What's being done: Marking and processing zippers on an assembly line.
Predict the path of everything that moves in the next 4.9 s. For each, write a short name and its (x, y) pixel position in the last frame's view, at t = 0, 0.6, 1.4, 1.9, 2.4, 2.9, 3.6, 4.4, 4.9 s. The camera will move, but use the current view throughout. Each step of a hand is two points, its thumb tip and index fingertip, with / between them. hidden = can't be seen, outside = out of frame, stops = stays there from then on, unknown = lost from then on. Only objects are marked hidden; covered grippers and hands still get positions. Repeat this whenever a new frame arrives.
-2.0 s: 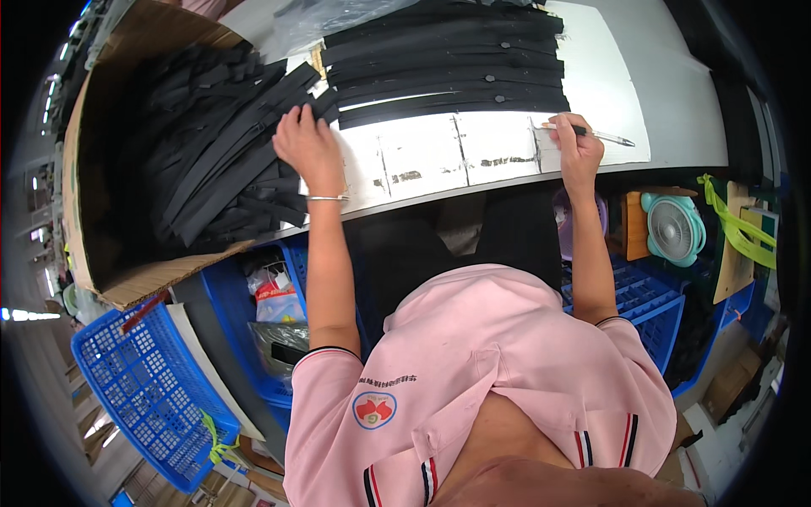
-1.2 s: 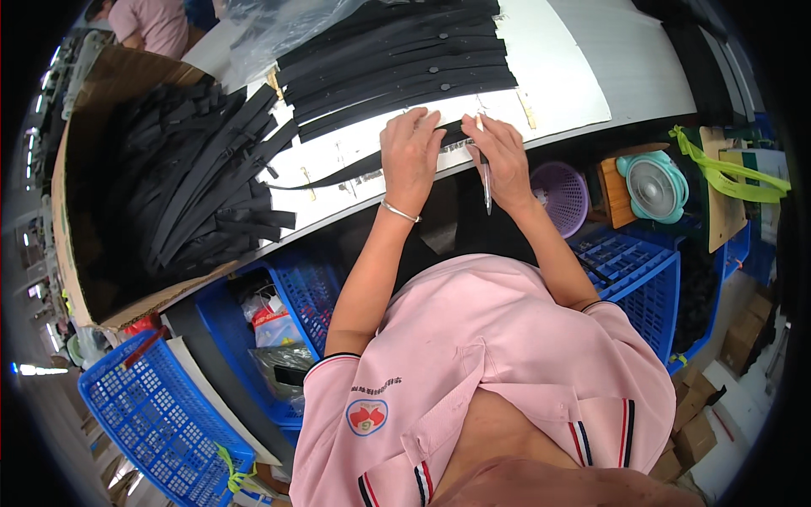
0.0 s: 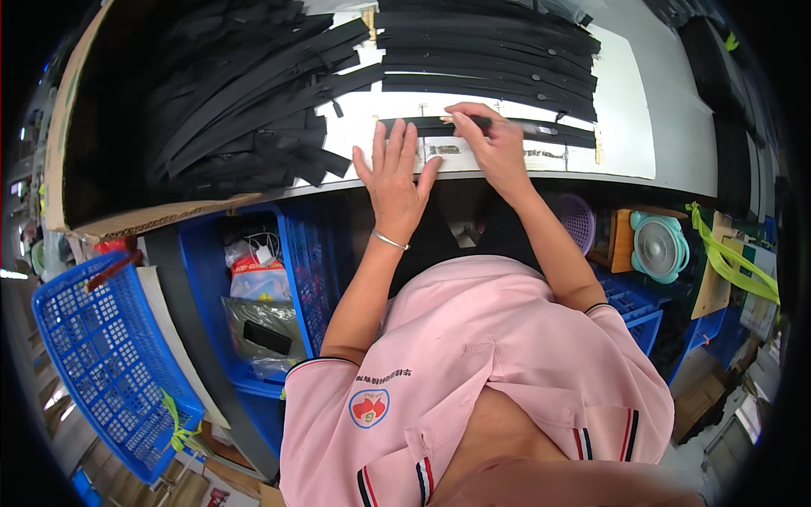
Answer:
clear pen with black grip: (499, 124) (468, 114) (534, 117) (538, 117) (532, 120) (523, 120) (595, 125) (585, 122) (606, 142)
black zipper: (488, 128) (487, 128) (485, 127) (490, 128) (492, 128) (493, 129) (483, 129) (488, 126) (487, 102)
right hand: (457, 119)/(451, 112) (434, 115)/(438, 118) (500, 111)/(492, 119) (511, 112)/(506, 117) (507, 121)/(503, 128) (505, 123)/(501, 127) (570, 116)/(563, 119) (565, 120)/(560, 127) (579, 129)/(572, 134)

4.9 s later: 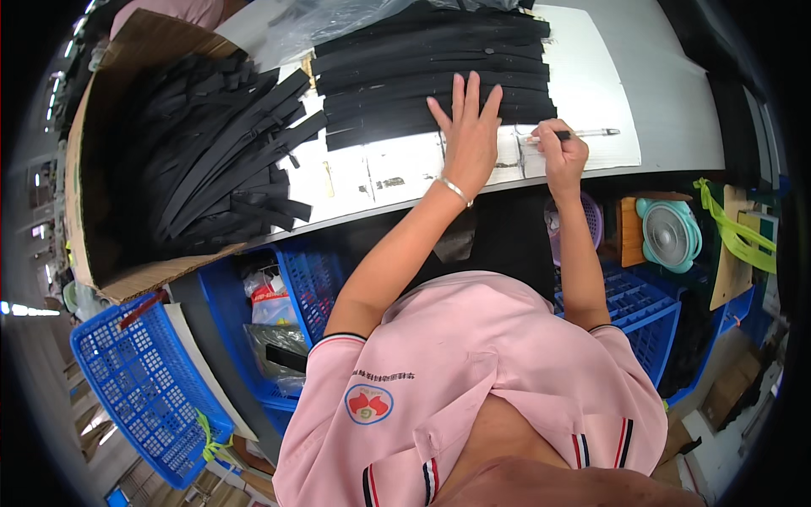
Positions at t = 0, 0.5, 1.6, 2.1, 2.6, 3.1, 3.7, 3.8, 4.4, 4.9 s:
clear pen with black grip: (573, 134) (569, 127) (517, 187) (558, 181) (564, 173) (419, 132) (414, 136) (411, 138) (489, 127) (490, 122)
black zipper: hidden hidden (410, 163) (440, 143) stops
left hand: (496, 120)/(498, 92) (348, 127)/(346, 100) (459, 143)/(460, 122) (387, 180)/(372, 159) (386, 187)/(362, 163) (390, 185)/(368, 162) (389, 186)/(368, 163) (389, 186)/(367, 163) (388, 188)/(367, 164) (424, 172)/(418, 154)
right hand: (539, 126)/(534, 133) (540, 120)/(533, 125) (503, 171)/(510, 148) (545, 156)/(549, 135) (542, 145)/(543, 125) (384, 141)/(383, 141) (382, 149)/(385, 152) (382, 152)/(386, 158) (448, 127)/(443, 132) (455, 124)/(456, 130)

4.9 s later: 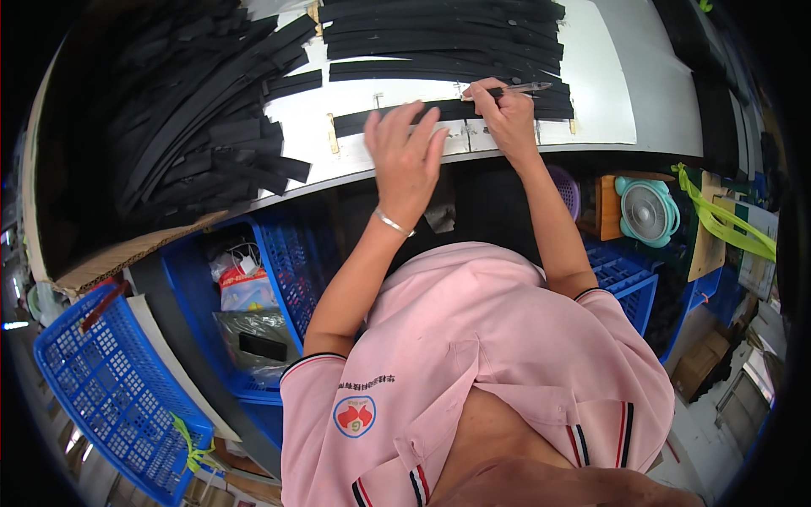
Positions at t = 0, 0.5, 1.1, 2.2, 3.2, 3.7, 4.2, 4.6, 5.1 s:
clear pen with black grip: (507, 90) (497, 92) (578, 99) (560, 103) (567, 112) (577, 126) (573, 122) (566, 111) (566, 113)
batch of black zippers: (444, 30) (444, 30) (444, 30) (444, 30) (444, 30) outside outside stops
black zipper: hidden hidden hidden hidden hidden hidden hidden (233, 80) (352, 103)
left hand: (437, 133)/(434, 113) (451, 118)/(450, 110) (447, 121)/(446, 113) (517, 112)/(517, 105) (514, 106)/(518, 70) outside (436, 1)/outside (271, 58)/(260, 53) (391, 89)/(394, 78)
right hand: (472, 88)/(469, 94) (468, 99)/(464, 104) (547, 93)/(535, 100) (539, 94)/(533, 102) (538, 104)/(533, 112) (542, 108)/(536, 117) (543, 107)/(537, 116) (538, 100)/(532, 107) (538, 93)/(537, 84)

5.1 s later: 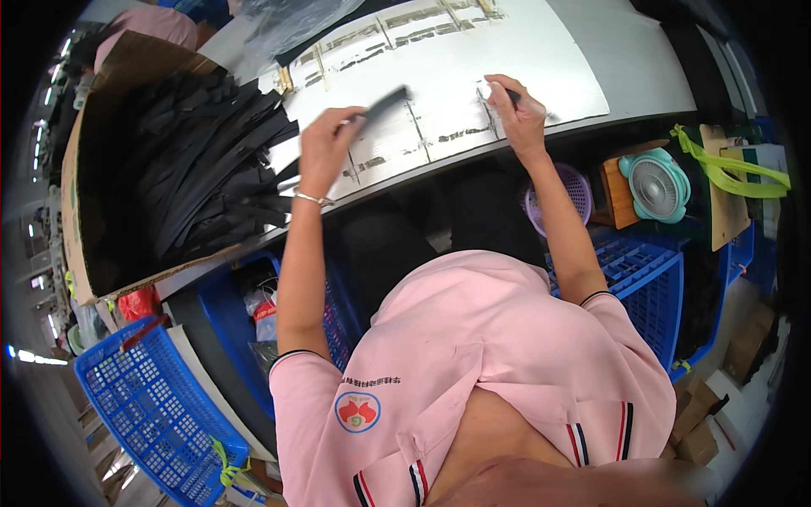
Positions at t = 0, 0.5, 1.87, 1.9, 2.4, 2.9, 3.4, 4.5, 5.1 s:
clear pen with black grip: (522, 101) (509, 155) (396, 112) (392, 115) (387, 120) (386, 124) (460, 97) (436, 97) (519, 75)
black zipper: (324, 142) (405, 134) (415, 129) (414, 129) (413, 128) (416, 130) (419, 129) (417, 124) (410, 126)
left hand: (354, 123)/(355, 113) (407, 130)/(401, 107) (371, 175)/(348, 150) (371, 175)/(349, 150) (371, 173)/(349, 150) (370, 174)/(349, 151) (367, 177)/(345, 152) (411, 134)/(408, 128) (407, 134)/(405, 128)
right hand: (489, 90)/(487, 82) (494, 128)/(495, 105) (366, 130)/(367, 131) (362, 131)/(366, 133) (358, 138)/(366, 139) (364, 150)/(368, 147) (427, 108)/(428, 109) (417, 115)/(426, 120) (489, 84)/(485, 89)

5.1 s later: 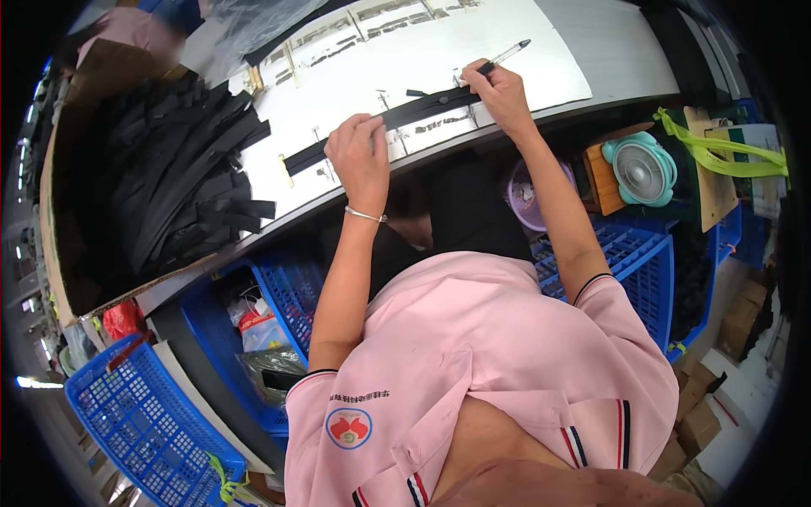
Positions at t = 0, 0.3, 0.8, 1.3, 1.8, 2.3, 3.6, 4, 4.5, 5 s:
clear pen with black grip: (495, 62) (485, 65) (484, 69) (515, 73) (502, 90) (453, 87) (510, 133) (513, 129) (461, 107) (356, 109)
black zipper: (385, 120) (386, 123) (384, 122) (386, 124) (372, 69) (376, 65) stops
left hand: (382, 129)/(380, 122) (447, 102)/(446, 94) (453, 101)/(451, 94) (449, 117)/(443, 95) (346, 86)/(329, 67) (247, 145)/(245, 141) (353, 170)/(324, 146) (340, 170)/(309, 147) (348, 175)/(318, 154) (346, 173)/(320, 151)
right hand: (465, 73)/(461, 78) (459, 74)/(459, 80) (462, 81)/(463, 88) (482, 79)/(477, 84) (470, 72)/(466, 55) (440, 84)/(440, 54) (499, 113)/(501, 85) (499, 112)/(502, 86) (423, 100)/(413, 88) (326, 129)/(335, 131)

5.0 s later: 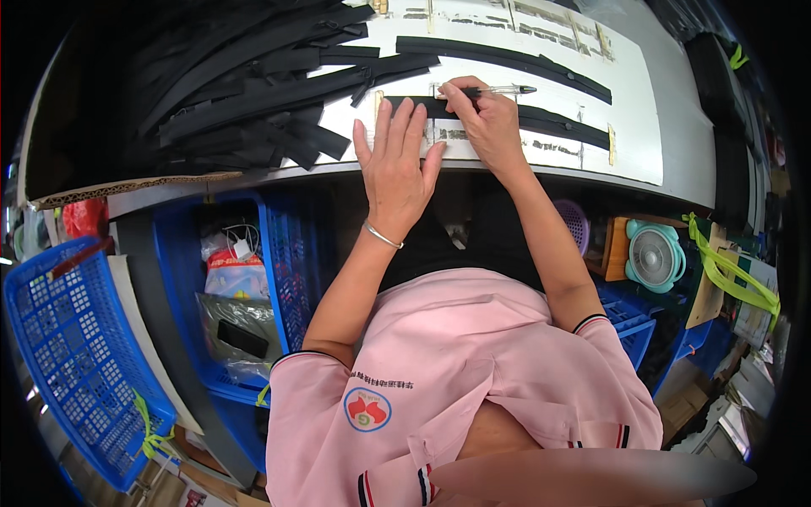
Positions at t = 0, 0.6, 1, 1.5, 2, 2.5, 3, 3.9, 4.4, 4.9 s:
clear pen with black grip: (487, 90) (478, 93) (485, 91) (561, 105) (550, 101) (546, 103) (589, 141) (586, 182) (603, 142) (612, 146)
left hand: (438, 146)/(424, 110) (438, 146)/(422, 112) (435, 146)/(420, 112) (431, 146)/(418, 111) (476, 134)/(474, 108) (499, 123)/(502, 117) (496, 124)/(497, 119) (557, 132)/(562, 127) stops
right hand: (447, 91)/(448, 98) (443, 98)/(444, 107) (448, 98)/(445, 107) (530, 95)/(524, 102) (519, 102)/(518, 96) (519, 103)/(516, 110) (561, 117)/(557, 110) (581, 149)/(594, 132) (578, 129)/(574, 125) (586, 132)/(578, 139)

